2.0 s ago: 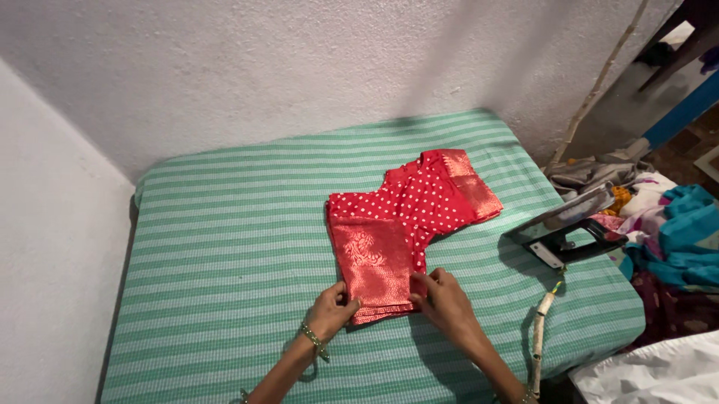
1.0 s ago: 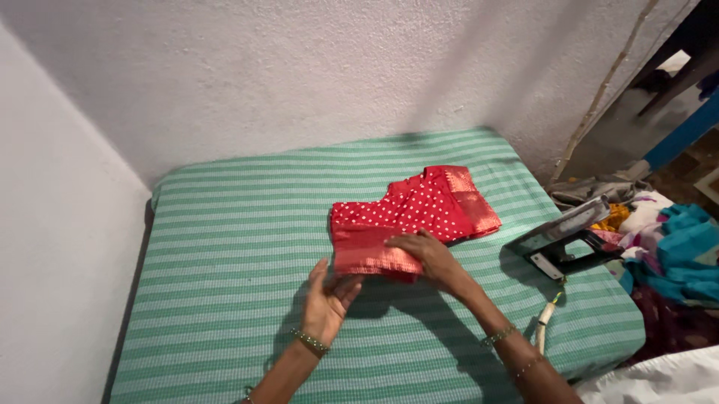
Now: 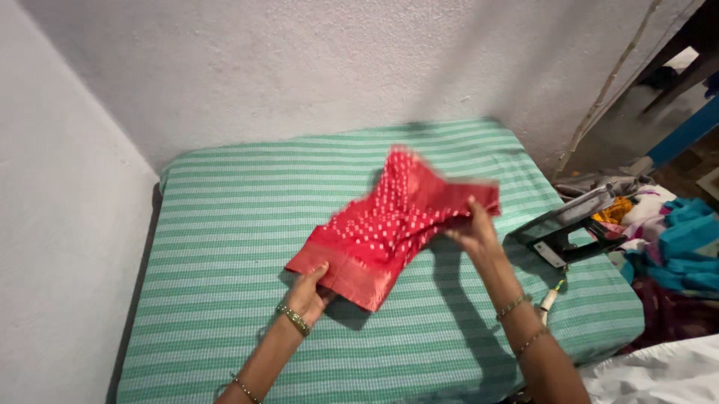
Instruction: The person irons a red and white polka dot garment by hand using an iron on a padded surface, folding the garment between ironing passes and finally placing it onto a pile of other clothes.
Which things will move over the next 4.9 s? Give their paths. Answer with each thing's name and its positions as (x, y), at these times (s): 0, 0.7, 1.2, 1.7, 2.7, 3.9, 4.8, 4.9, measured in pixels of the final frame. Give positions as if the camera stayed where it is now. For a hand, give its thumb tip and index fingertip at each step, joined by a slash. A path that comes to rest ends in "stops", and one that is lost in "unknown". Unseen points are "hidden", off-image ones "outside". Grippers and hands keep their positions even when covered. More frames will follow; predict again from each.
red and white polka dot blouse: (385, 228) (381, 237) (379, 243) (380, 244) (381, 245) (382, 247) (377, 243) (377, 243)
left hand: (324, 261)/(330, 255) (332, 288)/(314, 273) (332, 297)/(290, 259) (367, 263)/(359, 260) (368, 325)/(385, 296) (336, 244)/(325, 244) (425, 212)/(422, 193) (421, 214)/(416, 192)
right hand: (469, 194)/(456, 193) (467, 240)/(496, 235) (473, 244)/(477, 229) (421, 236)/(425, 214) (431, 255)/(414, 231) (384, 209)/(383, 208) (432, 224)/(450, 206) (436, 229)/(459, 209)

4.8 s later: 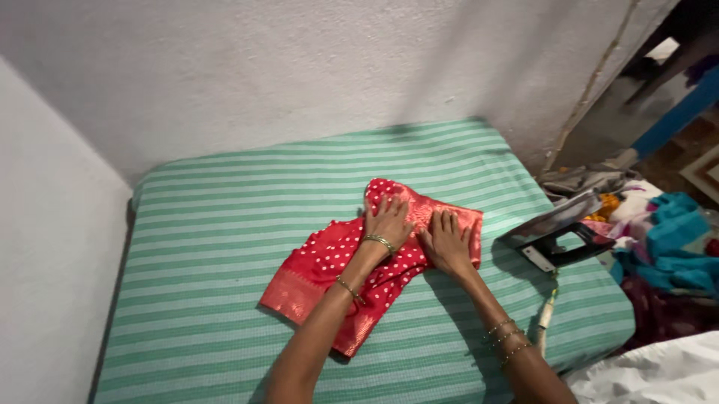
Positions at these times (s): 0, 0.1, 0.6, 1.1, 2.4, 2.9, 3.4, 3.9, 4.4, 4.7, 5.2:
red and white polka dot blouse: (365, 256) (365, 256) (365, 256) (367, 260) (348, 272) stops
black and silver electric iron: (555, 233) (555, 233) (555, 233) (555, 233) (555, 233) (548, 231) (474, 212) (420, 242) (420, 236) stops
left hand: (412, 221)/(408, 200) (408, 223)/(402, 200) (342, 237)/(319, 204) (305, 280)/(294, 238) (394, 244)/(387, 228) (426, 265)/(415, 222) (409, 242)/(400, 196) (346, 200)/(342, 192) (363, 214)/(354, 208) (361, 224)/(358, 214) (355, 228)/(356, 217)
right hand: (420, 232)/(438, 212) (425, 237)/(447, 215) (447, 278)/(450, 243) (461, 276)/(453, 250) (553, 252)/(593, 247) (561, 231)/(580, 228) (481, 203)/(496, 198) (397, 224)/(417, 212) (396, 215)/(415, 204) stops

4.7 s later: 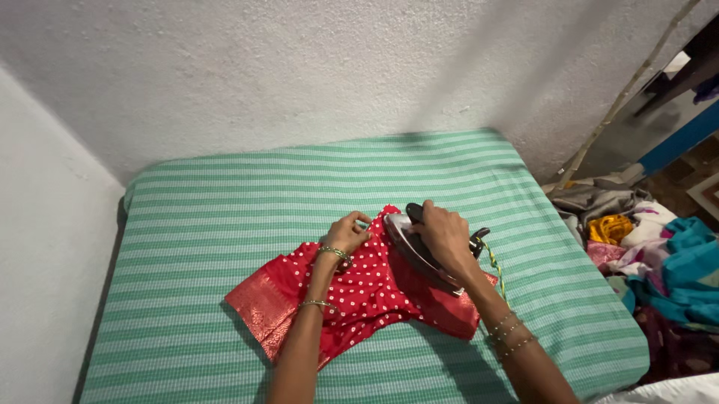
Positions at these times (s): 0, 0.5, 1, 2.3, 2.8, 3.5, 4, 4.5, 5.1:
black and silver electric iron: (433, 249) (429, 251) (430, 247) (435, 281) (438, 287) (452, 297) (450, 292) (458, 271) (441, 265)
left hand: (370, 235)/(367, 224) (364, 239)/(365, 227) (375, 242)/(371, 236) (366, 243)/(373, 235) (364, 241)/(373, 236) (360, 239)/(370, 235) (402, 261)/(409, 243) (375, 263)/(374, 237) (397, 290)/(365, 228)
right hand: (407, 228)/(429, 217) (407, 230)/(425, 218) (409, 224)/(429, 212) (410, 276)/(427, 260) (413, 286)/(432, 273) (432, 307)/(445, 292) (430, 302)/(444, 285) (425, 261)/(449, 257) (415, 259)/(435, 239)

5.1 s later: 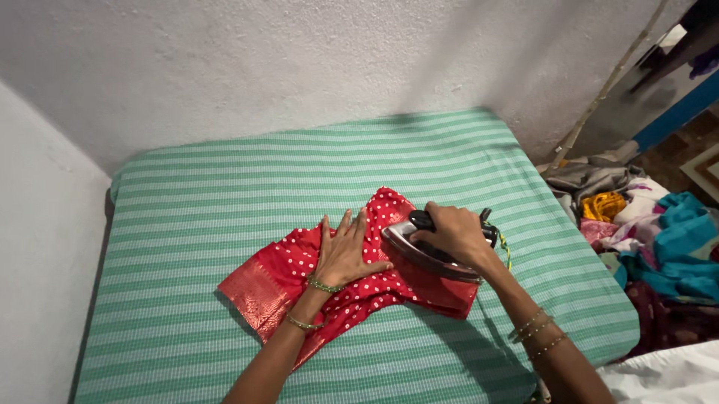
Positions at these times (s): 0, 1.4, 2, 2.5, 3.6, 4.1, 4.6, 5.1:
black and silver electric iron: (437, 245) (416, 227) (409, 231) (417, 222) (440, 241) (422, 259) (429, 260) (441, 284)
left hand: (393, 270)/(360, 210) (388, 258)/(358, 204) (349, 234)/(345, 204) (348, 239)/(363, 223) stops
right hand: (411, 239)/(431, 219) (390, 205)/(413, 195) (385, 213)/(406, 198) (393, 194)/(415, 185) (418, 215)/(438, 202) (396, 252)/(416, 231) (403, 239)/(422, 229) (414, 271)/(432, 256)

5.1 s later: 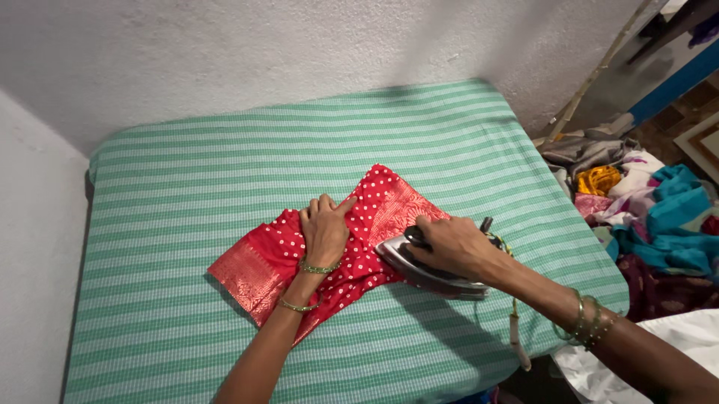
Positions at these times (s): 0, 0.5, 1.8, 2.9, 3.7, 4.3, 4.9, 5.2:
black and silver electric iron: (435, 261) (446, 239) (407, 206) (444, 214) (523, 165) (556, 208) (557, 216) (557, 216)
left hand: (338, 217)/(354, 198) (348, 214)/(352, 198) (346, 217)/(351, 192) (341, 215)/(351, 196) (340, 208)/(349, 189) (366, 190)/(372, 172) (384, 182)/(393, 176) (382, 182)/(390, 176)
right hand: (408, 249)/(427, 234) (419, 221)/(443, 206) (382, 184)/(407, 173) (419, 187)/(442, 177) (528, 145)/(551, 148) (582, 213)/(589, 215) (498, 255)/(500, 247) (463, 234)/(468, 221)

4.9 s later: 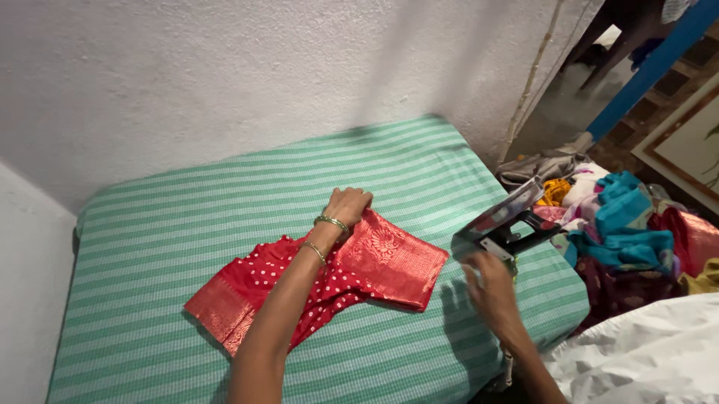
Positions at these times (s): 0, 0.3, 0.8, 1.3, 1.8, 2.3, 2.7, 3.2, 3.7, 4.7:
red and white polka dot blouse: (321, 276) (321, 278) (318, 286) (320, 256) (325, 212) (320, 283) (314, 282) (313, 277) (327, 286) (327, 283)
left hand: (358, 214)/(365, 207) (356, 214)/(363, 207) (353, 221)/(357, 214) (333, 148)/(343, 145) (295, 158)/(298, 140) (325, 403)/(327, 328) (334, 376)/(362, 341) (328, 376)/(362, 345) (335, 395)/(373, 366) (310, 346)/(315, 304)
right hand: (466, 268)/(467, 262) (437, 254)/(440, 241) (432, 256)/(431, 253) (455, 199)/(452, 188) (462, 236)/(451, 222) (368, 397)/(350, 381) (388, 232)/(386, 228) (381, 200)/(390, 195) (418, 238)/(416, 219) (387, 348)/(353, 336)

